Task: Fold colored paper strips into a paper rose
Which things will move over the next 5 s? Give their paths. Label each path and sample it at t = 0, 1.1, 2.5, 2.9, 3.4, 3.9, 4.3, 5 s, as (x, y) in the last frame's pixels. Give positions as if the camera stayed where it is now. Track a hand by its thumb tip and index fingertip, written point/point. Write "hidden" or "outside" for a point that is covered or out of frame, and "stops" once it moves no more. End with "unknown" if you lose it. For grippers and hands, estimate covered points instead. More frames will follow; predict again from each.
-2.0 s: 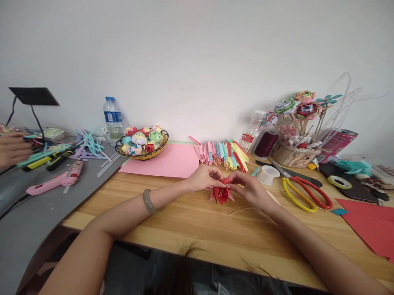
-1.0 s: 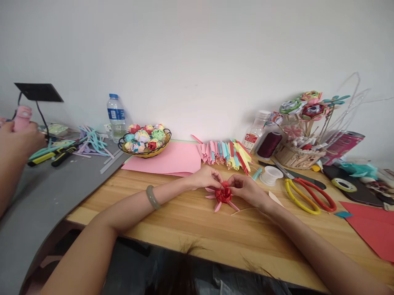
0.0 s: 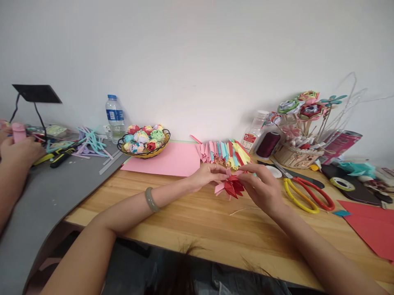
red and pink paper rose: (231, 186) (231, 174) (223, 185) (224, 186) (221, 174) (229, 182) (233, 176) (233, 179)
left hand: (231, 177)/(231, 178) (224, 173)/(223, 175) (228, 167)/(231, 181) (229, 166)/(233, 179) (220, 160)/(225, 164) unknown
right hand: (240, 178)/(236, 179) (233, 173)/(238, 182) (231, 182)/(223, 176) (233, 187)/(225, 183) (226, 187)/(231, 163) (224, 189)/(225, 175) (228, 183)/(232, 174) (226, 185)/(230, 176)

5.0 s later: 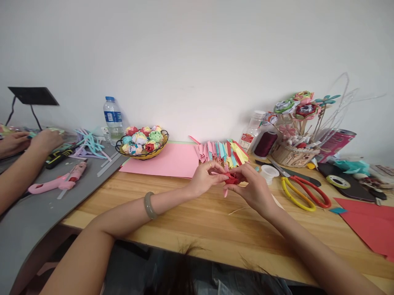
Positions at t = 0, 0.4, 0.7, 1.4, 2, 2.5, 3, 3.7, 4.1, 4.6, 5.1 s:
left hand: (231, 177)/(226, 174) (230, 176)/(225, 174) (232, 179)/(224, 178) (233, 181)/(229, 150) unknown
right hand: (224, 185)/(229, 176) (225, 187)/(227, 177) (224, 187)/(226, 179) (233, 170)/(238, 171) (227, 179)/(229, 169) (229, 178)/(231, 172) (231, 178)/(231, 158) (229, 180)/(227, 167) (228, 180)/(226, 169) (238, 166)/(233, 168) (229, 175)/(226, 177)

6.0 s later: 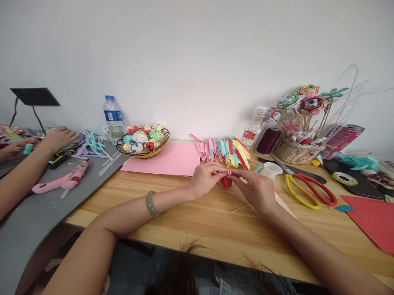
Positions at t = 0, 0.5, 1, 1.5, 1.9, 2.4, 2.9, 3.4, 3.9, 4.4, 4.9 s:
red and pink paper rose: (227, 180) (226, 181) (226, 188) (223, 187) (224, 188) (225, 188) (230, 183) (227, 168) (227, 169) (229, 169) (233, 173)
left hand: (228, 174)/(230, 173) (227, 176)/(227, 176) (230, 181)/(226, 179) (229, 180)/(223, 180) (228, 182)/(223, 183) (226, 180)/(222, 179) (228, 175)/(226, 174) (223, 172)/(225, 174) (221, 170)/(222, 173) (222, 169)/(222, 172) (223, 172)/(219, 172)
right hand: (231, 176)/(230, 173) (231, 176)/(232, 178) (230, 182)/(230, 180) (225, 180)/(227, 182) (224, 180)/(224, 184) (228, 179)/(225, 182) (237, 174)/(234, 175) (230, 171)/(232, 173) (234, 169)/(235, 172) (237, 166)/(238, 171) (240, 164)/(234, 166)

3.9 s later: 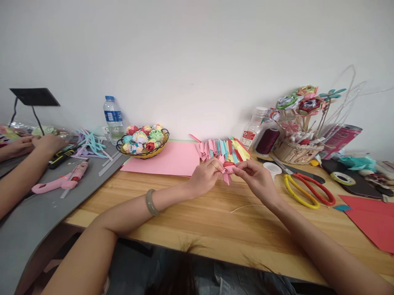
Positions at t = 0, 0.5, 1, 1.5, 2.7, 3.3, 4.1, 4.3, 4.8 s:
red and pink paper rose: (227, 169) (228, 170) (233, 173) (227, 180) (224, 177) (223, 175) (223, 177) (225, 184) (226, 187)
left hand: (220, 170)/(222, 173) (222, 170)/(221, 172) (223, 172)/(219, 172) (229, 173)/(228, 170) (226, 174)/(226, 172) (225, 173)/(226, 173) (226, 176)/(226, 177) (228, 179)/(225, 177) (230, 179)/(227, 177)
right hand: (234, 169)/(235, 172) (237, 167)/(237, 171) (240, 164)/(234, 166) (231, 174)/(229, 175) (230, 177)/(227, 177) (231, 177)/(226, 177) (230, 178)/(227, 180) (229, 178)/(229, 180) (229, 175)/(229, 178)

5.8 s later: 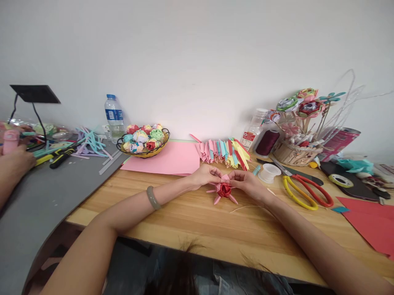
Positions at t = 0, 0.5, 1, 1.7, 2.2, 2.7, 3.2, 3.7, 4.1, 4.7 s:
red and pink paper rose: (224, 189) (225, 190) (228, 183) (224, 173) (223, 172) (224, 173) (228, 175) (226, 184) (229, 183) (228, 178)
left hand: (227, 182)/(224, 181) (224, 182)/(222, 181) (230, 173)/(228, 174) (224, 170)/(222, 171) (221, 167)/(219, 170) (222, 166)/(218, 169) (224, 165)/(217, 166) (233, 175)/(233, 174) (233, 176)/(229, 172) (227, 172)/(227, 169)
right hand: (224, 180)/(226, 183) (227, 180)/(228, 184) (234, 175)/(231, 177) (228, 172)/(231, 180) (229, 172)/(233, 180) (229, 172)/(235, 180) (237, 165)/(234, 164) (230, 173)/(227, 172) (232, 173)/(229, 172) (233, 178)/(227, 170)

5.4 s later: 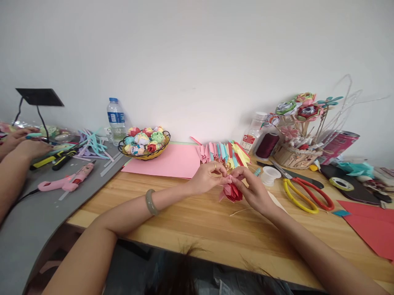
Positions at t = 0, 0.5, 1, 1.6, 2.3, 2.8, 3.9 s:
red and pink paper rose: (231, 189) (230, 191) (228, 194) (225, 193) (227, 190) (227, 173) (225, 173)
left hand: (233, 180)/(226, 179) (230, 183)/(223, 179) (230, 186)/(228, 183) (226, 187)/(224, 184) (226, 181)/(226, 180) (227, 169)/(223, 169) (226, 169)/(221, 169)
right hand: (233, 178)/(232, 180) (229, 177)/(232, 182) (227, 185)/(227, 186) (225, 186)/(226, 187) (231, 182)/(229, 184) (236, 171)/(235, 172) (232, 173)/(234, 179)

